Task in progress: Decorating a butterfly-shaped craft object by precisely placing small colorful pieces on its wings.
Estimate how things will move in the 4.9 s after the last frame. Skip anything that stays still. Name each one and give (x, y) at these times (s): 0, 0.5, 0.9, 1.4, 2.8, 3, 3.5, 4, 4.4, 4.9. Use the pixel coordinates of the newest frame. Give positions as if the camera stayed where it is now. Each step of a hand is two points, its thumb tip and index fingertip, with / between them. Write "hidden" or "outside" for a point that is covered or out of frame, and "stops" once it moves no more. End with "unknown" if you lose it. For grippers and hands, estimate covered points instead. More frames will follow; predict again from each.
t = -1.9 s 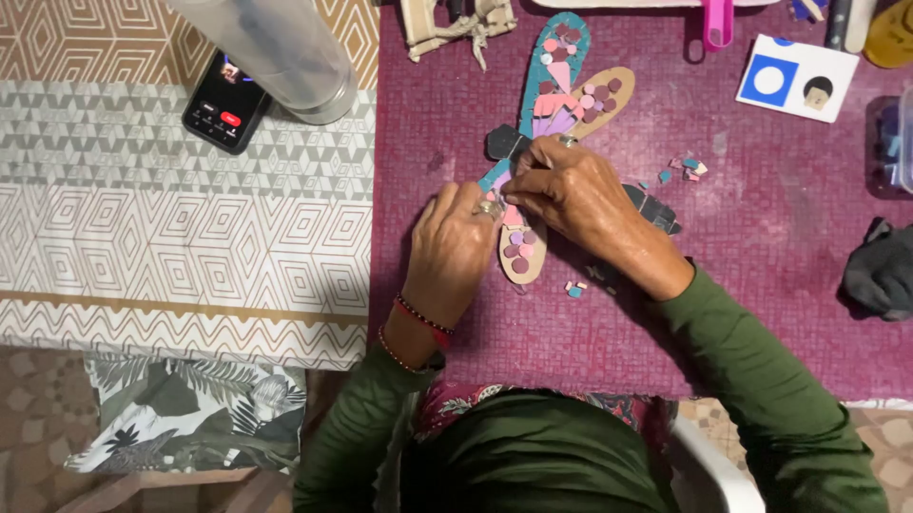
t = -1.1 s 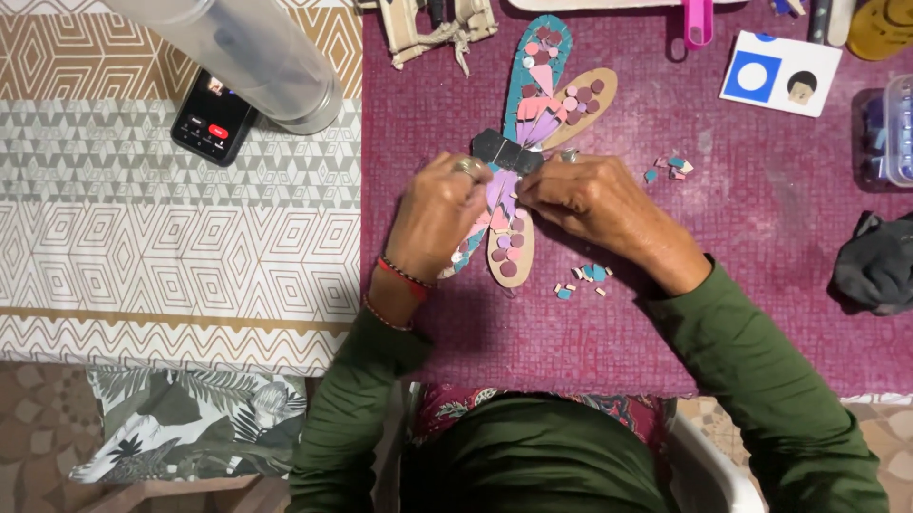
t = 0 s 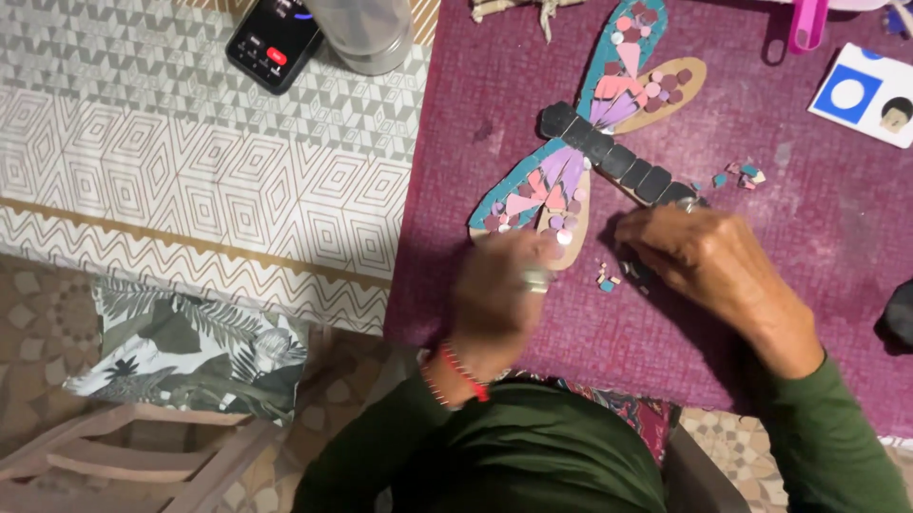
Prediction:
butterfly-shaped mosaic craft: (599, 148) (599, 148) (599, 148) (595, 145) (602, 124) stops
left hand: (536, 261)/(555, 254) (498, 245)/(486, 247) (548, 293)/(541, 286) (509, 229)/(482, 180) (542, 258)/(493, 184) (545, 283)/(461, 186) (540, 282)/(500, 213) (506, 260)/(494, 219) (603, 296)/(609, 280) (560, 306)/(564, 289)
right hand: (632, 247)/(632, 245) (651, 202)/(660, 173) (640, 204)/(648, 162) (621, 192)/(632, 162) (630, 162)/(669, 141) (637, 148)/(678, 131) (640, 158)/(671, 110) (671, 251)/(672, 236) (677, 281)/(669, 265) (647, 284)/(654, 279)

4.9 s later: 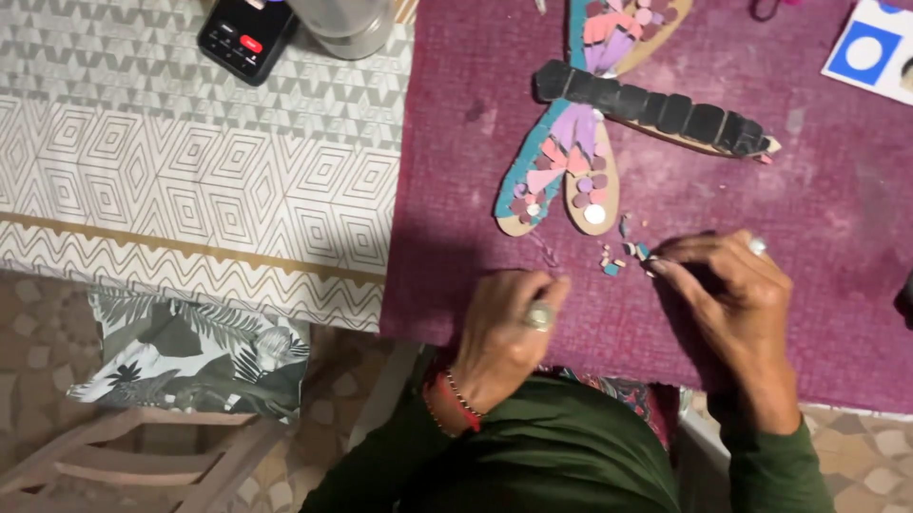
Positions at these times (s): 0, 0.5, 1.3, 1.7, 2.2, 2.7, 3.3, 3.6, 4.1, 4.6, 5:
small teal mosaic tile: (643, 254) (501, 231) (509, 225) (509, 229) (504, 227) (506, 224) (510, 225) (513, 227) stops
left hand: (563, 295)/(567, 278) (499, 248)/(482, 218) (499, 235)/(494, 219) (503, 238)/(495, 221) (503, 234)/(490, 217) (501, 229)/(485, 215) (503, 235)/(491, 220) (504, 234)/(500, 223) (510, 239)/(508, 227) (516, 236)/(517, 225) (515, 237)/(513, 220)
right hand: (654, 268)/(662, 262) (507, 232)/(510, 231) (540, 243)/(523, 232) (536, 244)/(520, 235) (530, 241)/(519, 237) (528, 241)/(522, 236) (531, 241)/(534, 236) (533, 243)/(533, 242) (535, 242)/(534, 236) (551, 239)/(547, 226) (554, 241)/(536, 228)

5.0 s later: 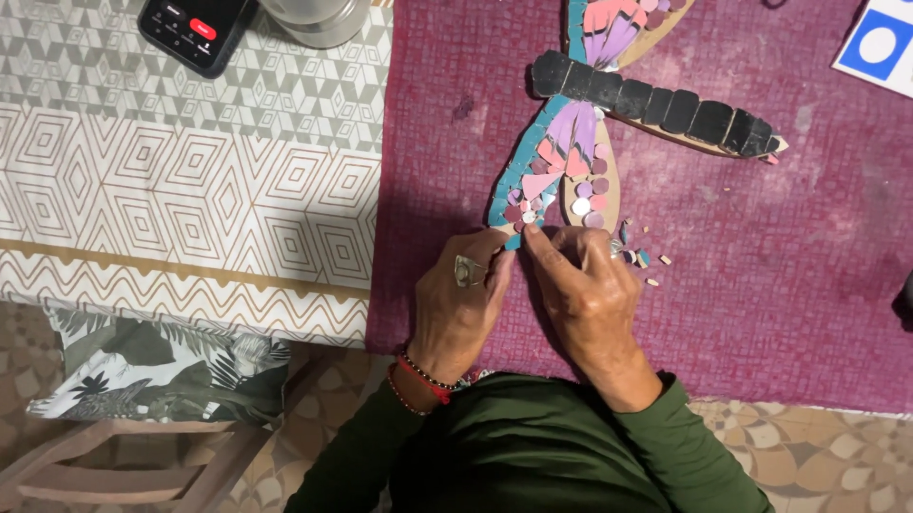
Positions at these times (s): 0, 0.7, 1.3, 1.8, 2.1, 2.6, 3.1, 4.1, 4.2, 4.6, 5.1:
left hand: (510, 249)/(508, 232) (520, 246)/(513, 228) (503, 248)/(501, 229) (500, 247)/(480, 226) (497, 243)/(475, 229) (498, 249)/(489, 234) (497, 251)/(492, 237) (495, 251)/(500, 237) stops
right hand: (550, 250)/(532, 237) (548, 247)/(551, 242) (543, 260)/(526, 249) (535, 268)/(512, 250) (534, 268)/(512, 246) (534, 265)/(518, 248) stops

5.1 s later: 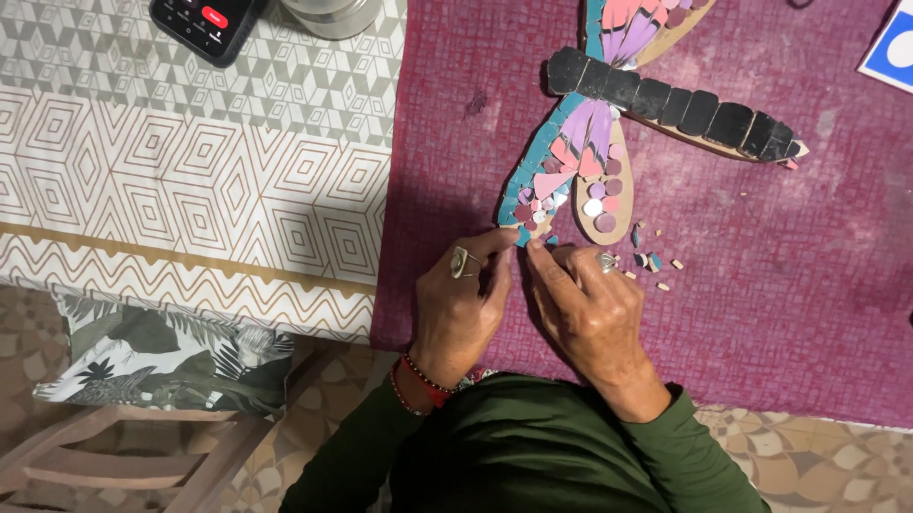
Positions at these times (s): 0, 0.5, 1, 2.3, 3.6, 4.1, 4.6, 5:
left hand: (507, 249)/(515, 235) (505, 251)/(515, 234) (511, 254)/(509, 243) (500, 253)/(506, 248) (499, 256)/(501, 246) (500, 257)/(512, 241) (498, 251)/(505, 241) (498, 254)/(500, 246)

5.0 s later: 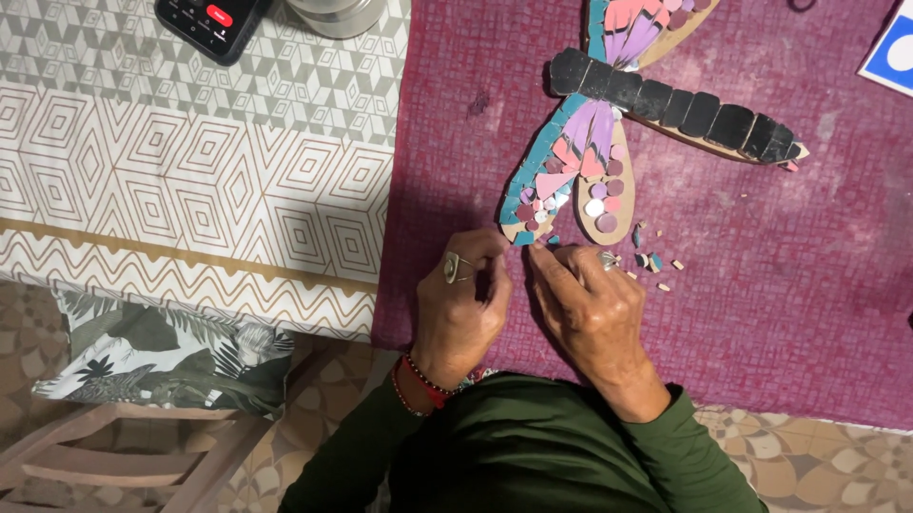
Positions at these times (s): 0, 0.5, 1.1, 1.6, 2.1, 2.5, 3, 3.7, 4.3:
small teal mosaic tile: (524, 238) (522, 237) (522, 237) (525, 238) (525, 237) (523, 239) (522, 239) (520, 240) (540, 255)
left hand: (500, 253)/(503, 245) (499, 255)/(506, 245) (496, 255)/(504, 248) (496, 254)/(512, 241) (497, 256)/(514, 240) (485, 257)/(501, 241) (483, 258)/(498, 244) (514, 254)/(505, 247) (540, 262)/(527, 258)
right hand: (546, 263)/(532, 256) (546, 266)/(531, 257) (547, 262)/(538, 255) (549, 260)/(536, 249) (552, 262)/(535, 247) (550, 262)/(534, 247) (548, 264)/(535, 252) (548, 265)/(537, 251) (690, 293)/(690, 268)

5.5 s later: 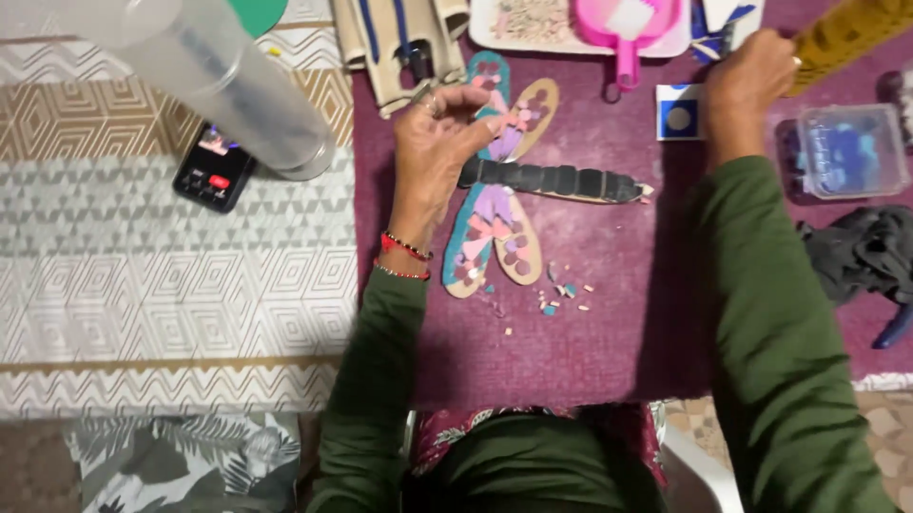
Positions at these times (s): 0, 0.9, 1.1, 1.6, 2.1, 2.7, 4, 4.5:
small teal mosaic tile: (499, 117) (541, 136) (558, 143) (578, 181) (580, 189) (613, 217) (593, 193) (585, 188)
long pale nail file: (746, 29) (799, 53) (585, 118) (585, 137) (601, 152) (612, 164) (610, 156) (604, 157)
left hand: (504, 122)/(488, 99) (542, 138)/(539, 127) (558, 147)/(545, 130) (582, 174)/(544, 118) (588, 186)/(547, 128) (610, 218)/(583, 181) (592, 187)/(543, 150) (586, 183)/(541, 147)
right hand: (751, 64)/(757, 54) (814, 110)/(807, 126) (626, 182)/(629, 147) (619, 206)/(600, 168) (626, 212)/(610, 179) (634, 218)/(617, 188) (625, 218)/(608, 189) (623, 218)/(609, 189)

